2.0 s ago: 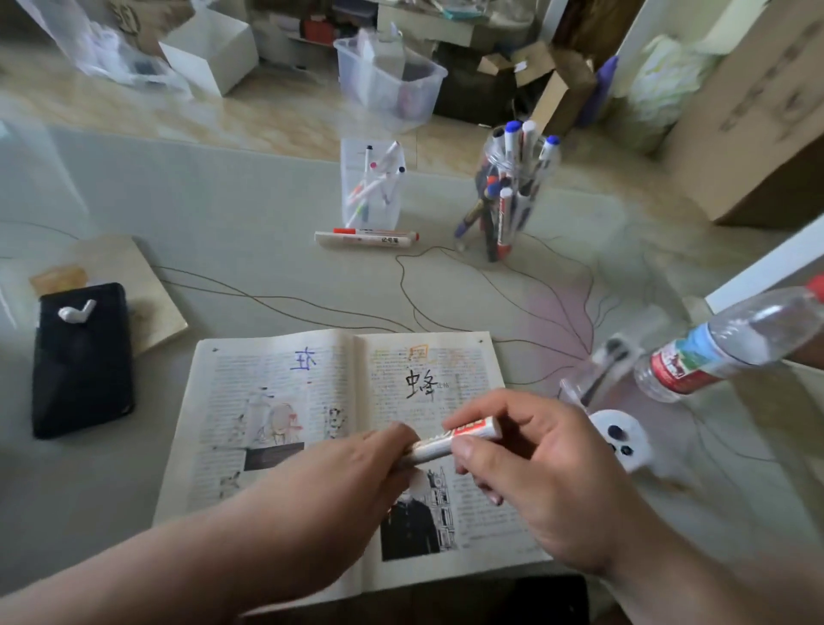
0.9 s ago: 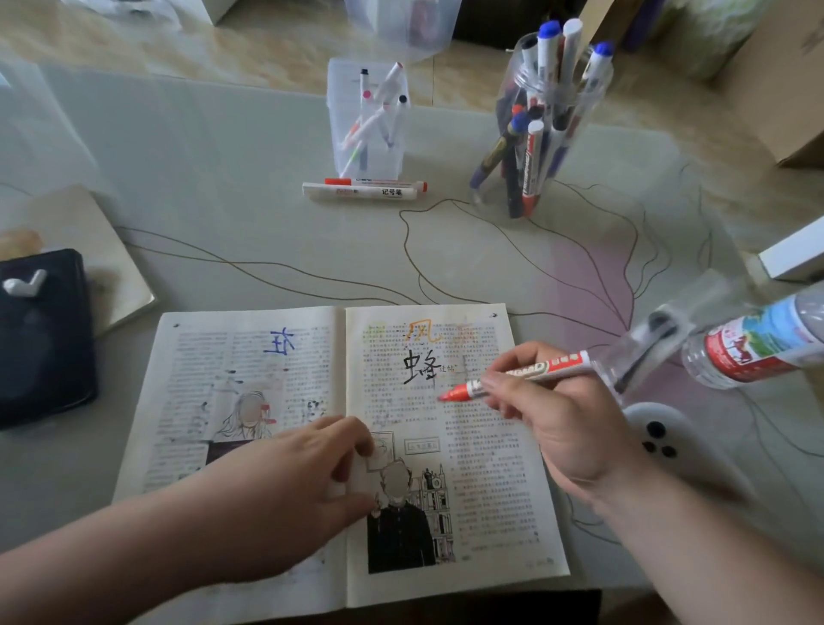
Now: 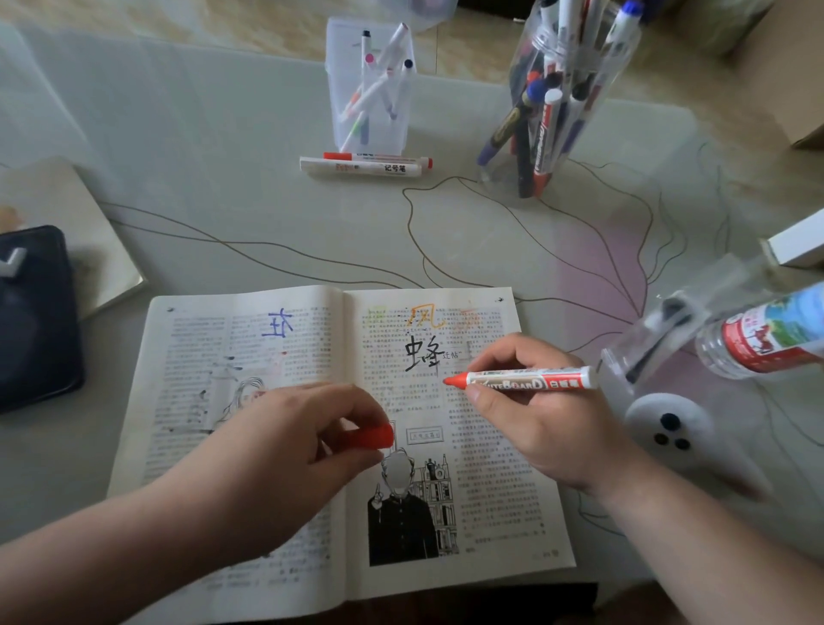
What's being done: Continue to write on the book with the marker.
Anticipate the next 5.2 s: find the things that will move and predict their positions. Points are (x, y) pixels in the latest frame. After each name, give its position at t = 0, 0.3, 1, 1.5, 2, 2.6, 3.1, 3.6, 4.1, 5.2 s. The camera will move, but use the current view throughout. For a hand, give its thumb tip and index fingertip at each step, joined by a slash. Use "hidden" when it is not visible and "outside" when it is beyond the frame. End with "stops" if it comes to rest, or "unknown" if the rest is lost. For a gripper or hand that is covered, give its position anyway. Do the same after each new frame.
red whiteboard marker: (521, 380) (510, 386) (506, 386) (508, 381) (519, 369) (513, 378) (510, 378) (508, 388) (514, 381) (476, 419)
red whiteboard marker cap: (367, 438) (371, 452) (367, 462) (367, 463) (367, 461) (367, 461) (367, 461) (366, 458) (366, 457) (377, 441)
left hand: (386, 452)/(390, 442) (395, 467)/(403, 460) (395, 474)/(404, 471) (396, 472)/(404, 469) (395, 474)/(404, 471) (393, 472)/(402, 469) (392, 472)/(403, 466) (391, 468)/(401, 459) (391, 466)/(404, 458) (399, 463)/(423, 429)
right hand: (470, 389)/(472, 384) (463, 391)/(461, 387) (453, 396)/(469, 402) (460, 392)/(474, 401) (469, 372)/(481, 382) (464, 387)/(478, 395) (462, 391)/(473, 398) (460, 404)/(476, 411) (467, 400)/(484, 406) (424, 436)/(432, 420)

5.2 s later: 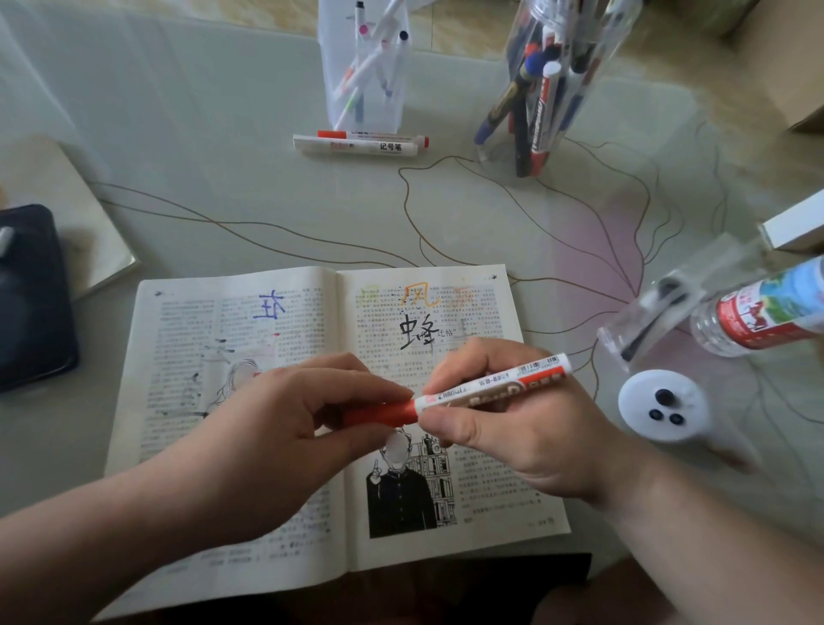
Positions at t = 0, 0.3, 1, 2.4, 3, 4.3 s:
red whiteboard marker: (474, 392) (468, 388) (415, 392) hidden outside hidden
red whiteboard marker cap: (376, 415) (358, 403) (341, 391) hidden outside hidden
left hand: (397, 435)/(421, 403) (402, 397)/(404, 404) (383, 347)/(348, 396) unknown

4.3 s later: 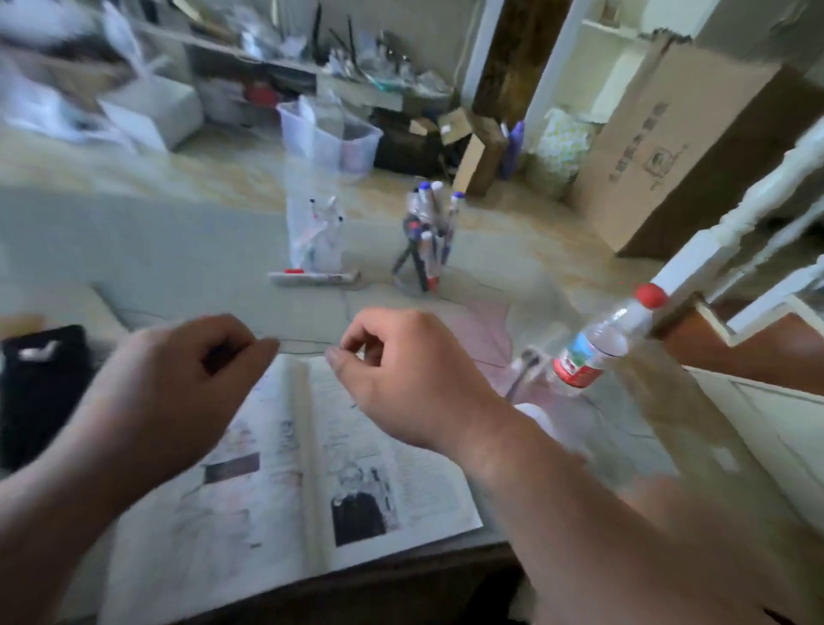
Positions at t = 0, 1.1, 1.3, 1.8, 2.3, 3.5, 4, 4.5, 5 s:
all-white marker: (312, 280) (294, 285) (298, 296) (385, 413) (404, 404) (398, 389) (395, 392) (405, 381) (404, 386)
left hand: (283, 336)/(258, 367) (258, 340)/(253, 351) (260, 340)/(255, 352) (363, 432)/(356, 445) (390, 428)/(390, 443) (346, 464)/(323, 382) stops
right hand: (333, 349)/(352, 364) (319, 293)/(316, 281) (316, 306)/(318, 300) (351, 426)/(354, 411) (389, 413)/(385, 426) (367, 405)/(378, 408) (368, 413)/(379, 418) (374, 398)/(385, 400) (375, 404)/(386, 406)

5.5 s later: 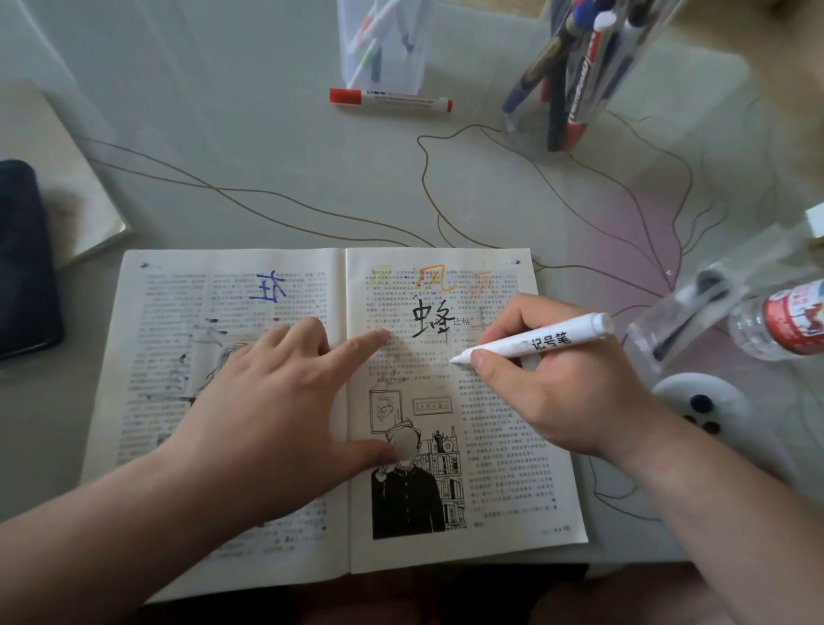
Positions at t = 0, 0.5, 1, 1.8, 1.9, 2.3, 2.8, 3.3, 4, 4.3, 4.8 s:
all-white marker: (532, 341) (536, 344) (532, 353) (559, 381) (544, 396) (524, 385) (524, 423) (424, 440) (397, 431) outside hidden
left hand: (415, 448)/(388, 303) (415, 451)/(391, 305) (416, 450)/(389, 305) (447, 517)/(418, 271) (452, 530)/(427, 282) (418, 430)/(407, 382) (385, 369)/(364, 420) (344, 333)/(343, 438) (340, 385)/(289, 447) outside unknown
right hand: (470, 356)/(496, 365) (476, 362)/(502, 369) (471, 372)/(494, 376) (450, 402)/(445, 379) (440, 422)/(432, 399) (472, 424)/(441, 376) (442, 474)/(409, 381) (444, 454)/(431, 433) (449, 424)/(459, 419) unknown

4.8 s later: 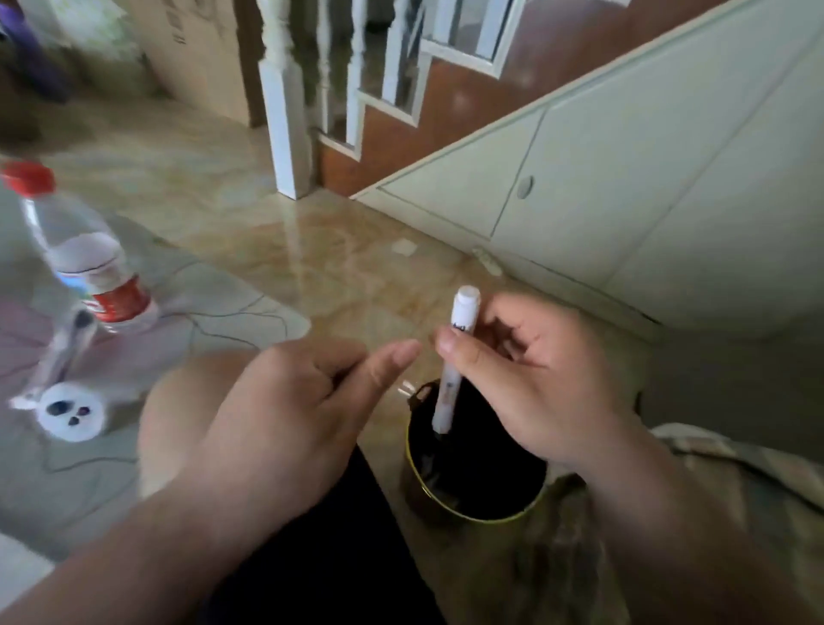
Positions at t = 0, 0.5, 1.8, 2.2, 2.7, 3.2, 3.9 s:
all-white marker: (455, 361) (500, 429) hidden hidden hidden hidden hidden
left hand: (417, 336)/(338, 402) (505, 365)/(463, 395) outside outside outside outside outside
right hand: (437, 334)/(466, 369) (494, 381)/(499, 376) outside outside outside outside outside

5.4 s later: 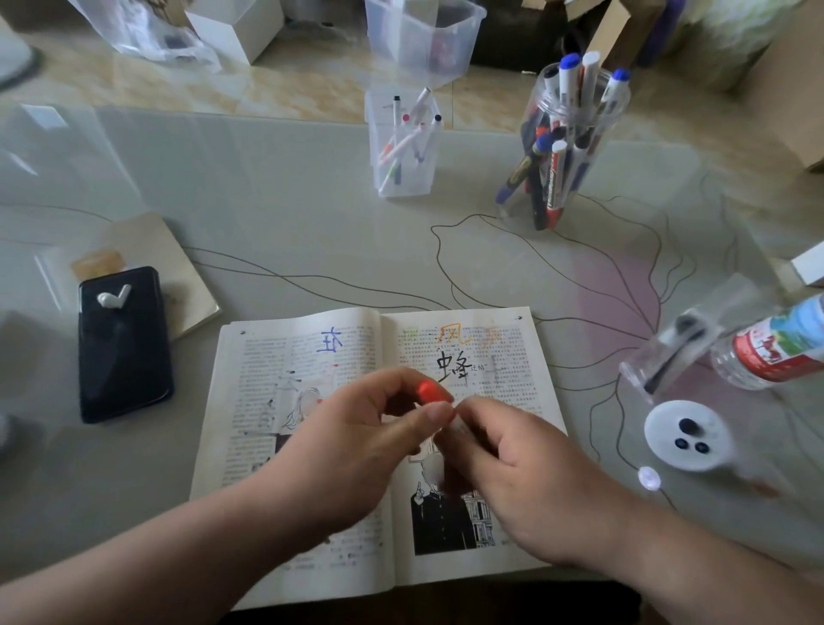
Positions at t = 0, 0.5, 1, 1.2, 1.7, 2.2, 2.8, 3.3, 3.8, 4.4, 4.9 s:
slim white marker with red cap: (444, 405) (463, 462) (473, 470) (494, 460) (564, 322) (549, 361) (521, 377) (519, 375) (512, 371) (517, 368) (511, 379)
left hand: (460, 401)/(457, 409) (415, 475)/(452, 463) (495, 477)/(457, 467) (478, 450)/(445, 462) (447, 459)/(449, 474) (425, 502)/(412, 366) (445, 502)/(411, 357) (445, 471)/(410, 357) stops
right hand: (434, 417)/(444, 459) (441, 462)/(487, 478) (471, 477)/(492, 482) (487, 469)/(468, 437) (553, 336)/(533, 335) (493, 361)/(492, 359) (480, 391)/(486, 387) (481, 388)/(490, 389) (478, 385)/(491, 391) (483, 379)/(500, 386) (476, 396)/(489, 400)

